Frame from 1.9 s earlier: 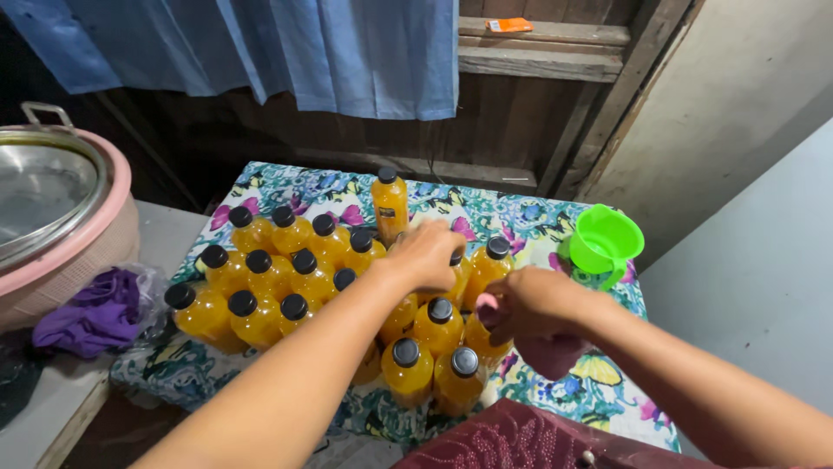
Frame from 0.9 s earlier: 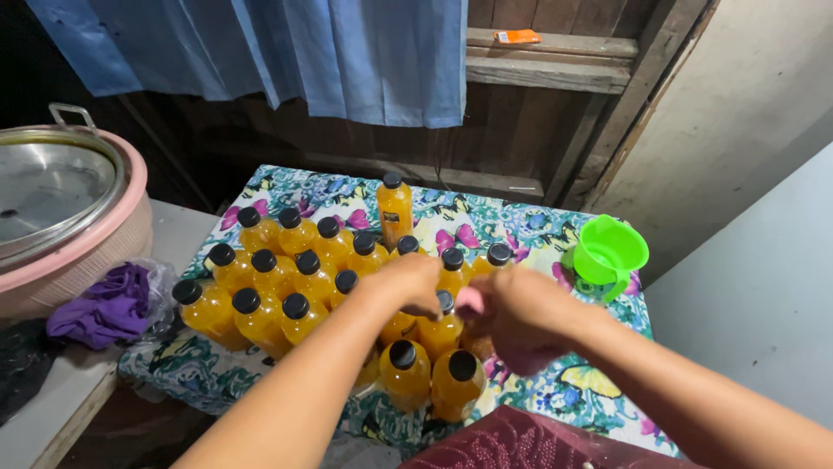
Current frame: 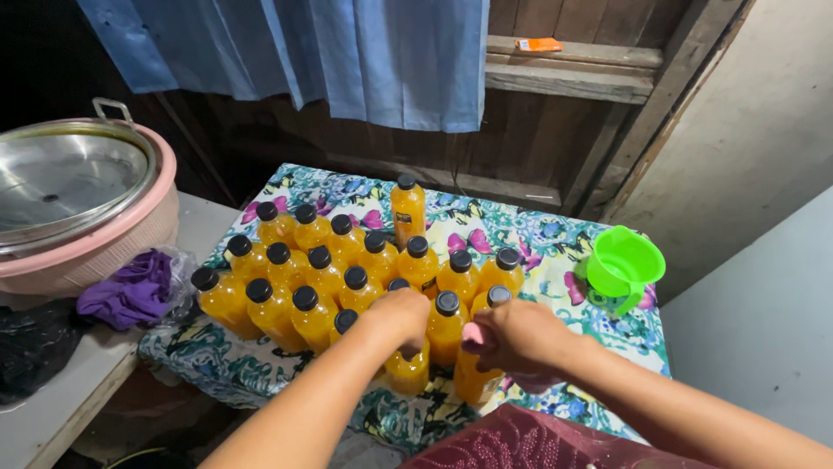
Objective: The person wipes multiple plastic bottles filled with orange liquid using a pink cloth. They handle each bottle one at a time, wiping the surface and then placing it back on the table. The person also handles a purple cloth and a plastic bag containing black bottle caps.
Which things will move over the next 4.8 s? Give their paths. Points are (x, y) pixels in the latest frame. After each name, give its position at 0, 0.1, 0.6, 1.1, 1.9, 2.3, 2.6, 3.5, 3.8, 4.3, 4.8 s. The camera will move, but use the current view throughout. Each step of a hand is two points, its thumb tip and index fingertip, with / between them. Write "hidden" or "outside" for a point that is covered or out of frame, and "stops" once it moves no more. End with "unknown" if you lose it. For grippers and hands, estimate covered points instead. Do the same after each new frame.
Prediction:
pink cloth: (521, 369) (529, 359) (464, 225) (460, 221) (449, 139) (503, 215) (515, 238) (547, 172) (547, 191) (528, 179) (534, 177)
orange juice bottle with black cap: (407, 210) (407, 210) (407, 210) (406, 214) (422, 156) (473, 136) (499, 148) (504, 248) (505, 263) (492, 251) (491, 230)
left hand: (405, 355)/(407, 331) (408, 344)/(406, 328) (405, 214)/(398, 202) (407, 208)/(415, 184) (442, 110)/(431, 94) (493, 71)/(476, 59) (548, 97)/(519, 77) (482, 144)/(538, 164) (473, 158)/(547, 187) (540, 182)/(496, 183) (534, 166)/(495, 158)
right hand: (478, 364)/(488, 341) (478, 346)/(482, 324) (449, 182)/(456, 199) (461, 167)/(452, 194) (462, 101)/(444, 110) (509, 159)/(459, 176) (510, 191)/(476, 200) (529, 111)/(494, 128) (515, 145)/(497, 145) (508, 131)/(505, 135) (526, 105)/(486, 137)

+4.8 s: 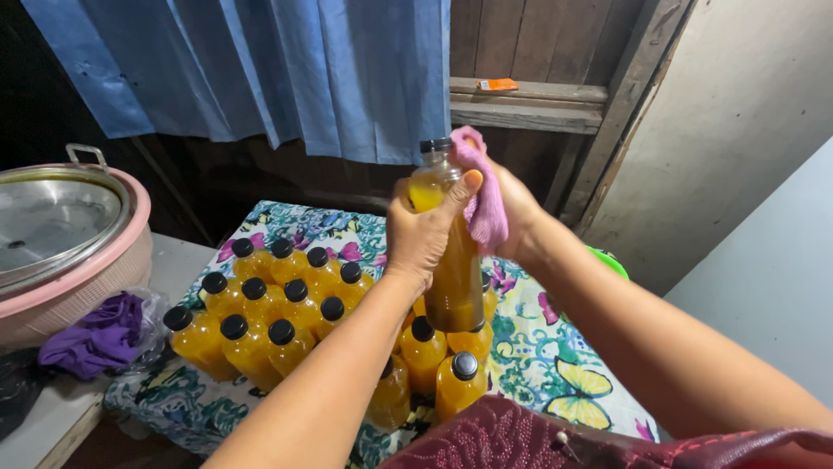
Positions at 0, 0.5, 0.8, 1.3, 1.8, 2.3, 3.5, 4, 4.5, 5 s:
pink cloth: (483, 193) (490, 172) (481, 269) (476, 269) (491, 186) (499, 286) (547, 200) (554, 218) (562, 243) (558, 237)
orange juice bottle with black cap: (448, 241) (447, 234) (444, 202) (453, 204) (470, 240) (476, 199) (497, 239) (496, 250) (507, 247) (499, 240)
left hand: (476, 181)/(447, 178) (466, 173)/(460, 163) (466, 138)/(453, 133) (488, 164)/(458, 144) (491, 213)/(481, 184) (509, 159)/(489, 138) (530, 209)/(510, 161) (522, 207)/(519, 177) (557, 226)/(526, 161) (539, 249)/(514, 204)
right hand: (471, 132)/(439, 161) (480, 118)/(448, 143) (461, 201)/(423, 231) (463, 219)/(449, 238) (460, 146)/(455, 141) (474, 219)/(438, 241) (522, 139)/(491, 156) (521, 131)/(505, 117) (497, 176)/(501, 153) (500, 134)/(493, 140)

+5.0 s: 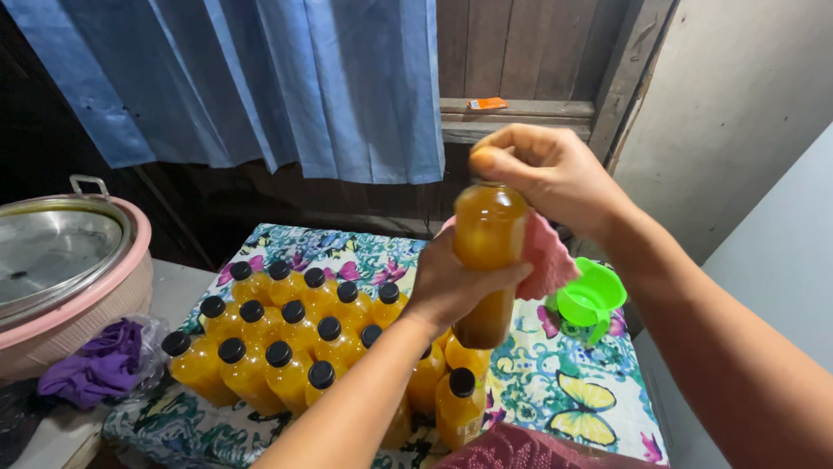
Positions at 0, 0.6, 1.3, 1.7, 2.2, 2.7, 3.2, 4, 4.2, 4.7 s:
pink cloth: (544, 255) (485, 233) (450, 204) (415, 213) (423, 223) (479, 247) (456, 166) (448, 288) (459, 314) (453, 285)
orange juice bottle with black cap: (487, 258) (443, 261) (430, 234) (429, 243) (430, 242) (429, 233) (454, 259) (421, 211) (429, 211) (402, 229)
left hand: (525, 267)/(502, 223) (448, 234)/(431, 206) (406, 196)/(428, 189) (405, 206)/(419, 191) (397, 204)/(425, 198) (402, 189)/(433, 195) (418, 200)/(465, 208) (396, 170)/(423, 170) (397, 164)/(426, 164) (416, 193)/(384, 188)
right hand: (484, 158)/(478, 163) (457, 259)/(441, 229) (452, 148)/(427, 150) (414, 185)/(430, 144) (434, 191)/(449, 152) (461, 197)/(432, 211) (432, 145)/(430, 144) (469, 235)/(437, 235) (460, 244)/(420, 256) (461, 256)/(442, 267)

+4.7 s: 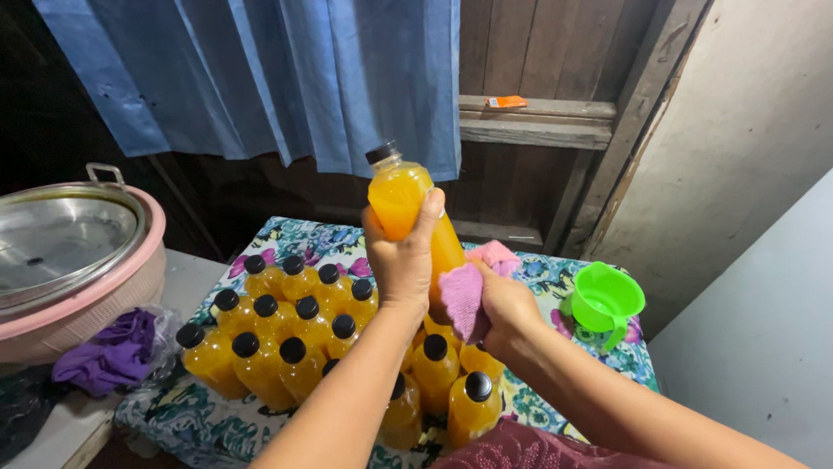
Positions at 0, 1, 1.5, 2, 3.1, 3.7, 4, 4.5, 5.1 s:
pink cloth: (469, 289) (418, 234) (445, 221) (464, 195) (472, 210) (456, 301) (537, 294) (559, 356) (559, 356)
orange juice bottle with black cap: (418, 232) (429, 270) (445, 295) (450, 261) (451, 229) (431, 210) (435, 232) (491, 287) (529, 319)
left hand: (435, 196)/(401, 190) (399, 202)/(424, 202) (402, 210)/(463, 220) (455, 207)/(457, 225) (445, 170)/(463, 186) (422, 168)/(433, 167) (443, 195)/(439, 200) (520, 265)/(506, 249) (561, 300)/(555, 275)
right hand: (477, 260)/(456, 270) (416, 211)/(423, 180) (439, 181)/(426, 191) (445, 151)/(445, 162) (511, 166)/(477, 182) (465, 264)/(461, 268) (545, 271)/(549, 281) (545, 296)/(547, 304) (561, 246)/(540, 225)

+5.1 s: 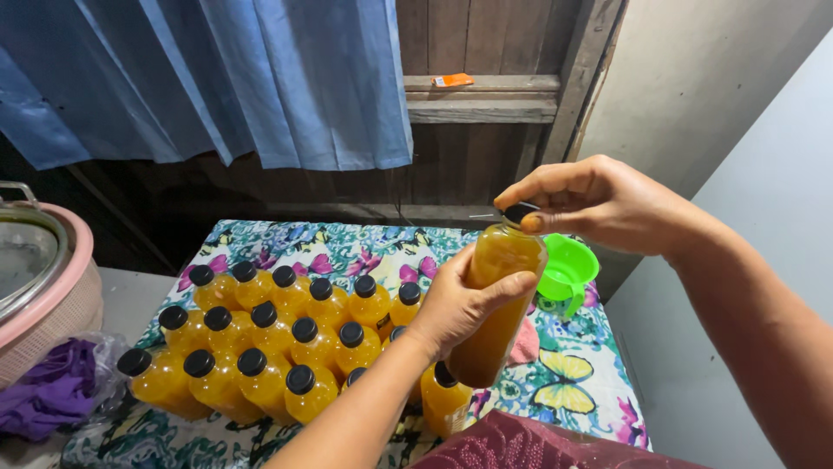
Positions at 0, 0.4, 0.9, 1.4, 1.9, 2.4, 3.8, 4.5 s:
orange juice bottle with black cap: (495, 300) (504, 297) (541, 310) (502, 357) (509, 324) (495, 337) stops
orange juice bottle with black cap: (445, 399) (445, 399) (445, 399) (455, 410) (455, 412) (454, 410) (414, 428) (420, 432)
left hand: (524, 278)/(516, 253) (534, 275)/(519, 250) (566, 320)/(535, 257) (482, 384)/(467, 345) (478, 406)/(460, 367) (444, 381)/(446, 354) (365, 389)/(367, 372) (427, 395)/(428, 369)
right hand: (518, 226)/(496, 205) (517, 215)/(502, 194) (536, 260)/(541, 243) (499, 332)/(504, 319) (504, 305)/(512, 290) (485, 321)/(485, 290) (408, 418)/(393, 390) (498, 327)/(490, 302)

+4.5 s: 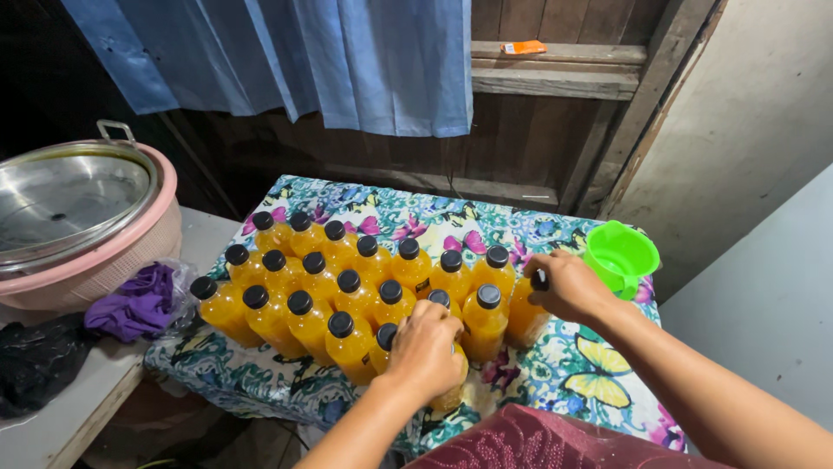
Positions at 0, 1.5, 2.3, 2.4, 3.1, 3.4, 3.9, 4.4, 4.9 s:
pink cloth: (572, 266) (572, 266) (572, 266) (572, 266) (572, 266) (572, 266) (554, 281) (579, 234) hidden
orange juice bottle with black cap: (528, 310) (485, 309) (497, 326) stops
orange juice bottle with black cap: (444, 382) hidden (437, 366) stops
orange juice bottle with black cap: (483, 323) (501, 350) (502, 370) (502, 371) (497, 370) (498, 369) (489, 369) stops
left hand: (455, 353)/(459, 329) (504, 362)/(497, 322) (499, 371)/(502, 346) (501, 375)/(502, 348) (498, 380)/(498, 312) (500, 381)/(497, 312) (454, 367)/(474, 310) (479, 299)/(466, 277) (367, 258)/(368, 234)
right hand: (535, 300)/(530, 274) (490, 307)/(478, 280) (495, 298)/(490, 283) (498, 269)/(498, 244) (491, 274)/(492, 253) (490, 282)/(487, 259) (540, 321)/(548, 319) (559, 210)/(557, 212) (369, 292)/(355, 249)

